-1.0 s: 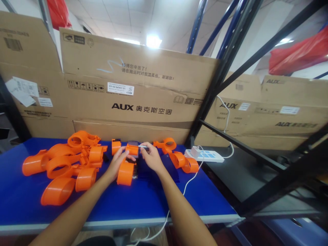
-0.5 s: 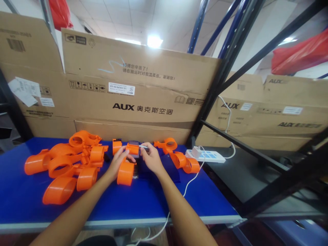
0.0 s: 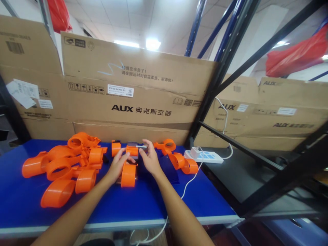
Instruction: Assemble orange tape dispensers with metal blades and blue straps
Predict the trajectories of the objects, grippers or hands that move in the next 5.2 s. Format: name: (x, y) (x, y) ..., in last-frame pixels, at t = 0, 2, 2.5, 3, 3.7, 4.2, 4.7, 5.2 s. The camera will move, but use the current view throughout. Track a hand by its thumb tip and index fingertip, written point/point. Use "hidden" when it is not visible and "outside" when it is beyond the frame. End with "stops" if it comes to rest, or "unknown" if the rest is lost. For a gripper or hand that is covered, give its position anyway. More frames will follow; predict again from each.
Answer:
orange tape dispenser: (129, 168) (123, 165) (130, 168) stops
black plastic roller piece: hidden (134, 158) (134, 147) (133, 148) (131, 147) (131, 147) stops
small blue plastic clip: hidden hidden hidden hidden hidden hidden (148, 153) (141, 148)
left hand: (129, 152)/(130, 150) (123, 149)/(123, 146) (130, 152)/(130, 148) (131, 153)/(132, 150) (128, 151)/(127, 149) (128, 151)/(128, 149) (128, 151)/(128, 149) (128, 151)/(129, 152)
right hand: (141, 149)/(142, 141) (137, 160)/(137, 157) (139, 152)/(137, 146) (137, 154)/(135, 145) (144, 157)/(146, 154) (144, 157)/(146, 158) (147, 151)/(147, 155) (143, 148)/(141, 149)

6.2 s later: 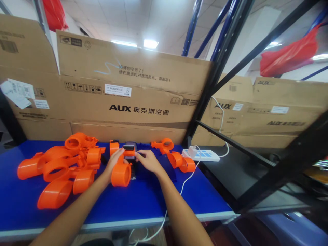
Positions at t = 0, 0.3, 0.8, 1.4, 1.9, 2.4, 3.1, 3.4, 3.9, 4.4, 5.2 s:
orange tape dispenser: (123, 167) (124, 169) (126, 167) (126, 168) (129, 169) (126, 169) (127, 170) (127, 170) (128, 170) (127, 171) (128, 176)
small blue plastic clip: (137, 153) (140, 146) (137, 145) (136, 150) (135, 151) (136, 152) (137, 154) (137, 155) (136, 155) (137, 155) (134, 154)
right hand: (136, 152)/(136, 159) (141, 146)/(138, 150) (138, 148)/(135, 142) (134, 154)/(133, 149) (136, 151)/(133, 153) (135, 154)/(133, 151) (135, 155)/(133, 153) (136, 155)/(133, 152) (136, 155)/(133, 154) (135, 154)/(134, 154) (137, 149)/(136, 146)

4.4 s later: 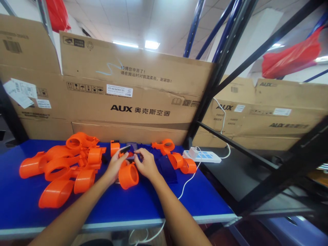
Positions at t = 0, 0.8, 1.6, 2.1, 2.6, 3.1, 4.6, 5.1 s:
orange tape dispenser: (128, 171) (128, 176) (127, 177) (126, 175) (126, 172) (125, 172) (128, 153) (127, 150)
small blue plastic clip: (137, 156) (135, 154) (131, 154) hidden hidden hidden hidden hidden
blue plastic strap: hidden hidden hidden hidden (146, 155) (137, 153) (136, 151) (133, 155)
left hand: (129, 153)/(128, 148) (133, 158)/(135, 150) (132, 156)/(135, 152) unknown
right hand: (136, 154)/(134, 154) (138, 150)/(137, 146) (134, 152)/(135, 151) (146, 155)/(150, 156) (149, 151)/(149, 154) (136, 150)/(136, 151) (134, 157)/(136, 144) (133, 161)/(134, 147)

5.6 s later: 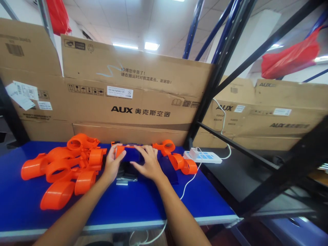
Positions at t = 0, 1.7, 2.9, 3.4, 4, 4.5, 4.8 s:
orange tape dispenser: (127, 152) (134, 150) (102, 154) (101, 150) (103, 152) stops
orange tape dispenser: hidden (96, 156) (85, 143) (85, 142) (89, 140) (131, 152) (136, 156)
orange tape dispenser: hidden (85, 182) (74, 169) (83, 169) (93, 170) stops
blue plastic strap: (132, 155) (128, 149) hidden hidden hidden hidden hidden
right hand: (133, 161)/(135, 145) (139, 147)/(135, 145) (107, 148)/(101, 151) (109, 143)/(100, 149) (106, 149)/(108, 146) (139, 135)/(137, 136) (142, 138)/(140, 139)

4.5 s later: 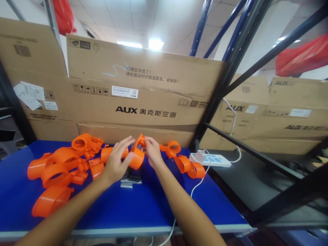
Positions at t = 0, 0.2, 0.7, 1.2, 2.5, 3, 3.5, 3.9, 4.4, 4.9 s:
orange tape dispenser: (136, 154) (141, 159) (125, 156) (123, 162) hidden (122, 160) (130, 167) stops
metal blade: hidden hidden hidden hidden (127, 184) (128, 180) (148, 148) (145, 149) stops
left hand: (132, 152)/(134, 141) (139, 147)/(143, 146) (122, 144)/(129, 149) (123, 145)/(127, 153) unknown
right hand: (144, 137)/(142, 137) (147, 140)/(145, 141) (139, 170)/(137, 162) (138, 176)/(135, 170) (132, 186)/(132, 179) (134, 183)/(135, 182) (150, 149)/(149, 147) (148, 150)/(148, 148) (147, 151)/(147, 150) (147, 152)/(147, 151)

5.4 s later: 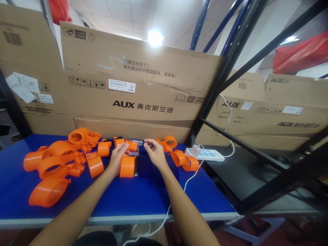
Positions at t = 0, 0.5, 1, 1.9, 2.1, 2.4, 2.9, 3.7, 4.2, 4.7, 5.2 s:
right hand: (144, 144)/(144, 142) (145, 144)/(142, 142) (143, 146)/(140, 143) (145, 152)/(144, 149) (142, 157)/(145, 156) (142, 157)/(145, 156) (144, 156)/(146, 156) (148, 152)/(152, 153) (143, 155)/(143, 154) (142, 157)/(144, 157) (146, 152)/(144, 151)

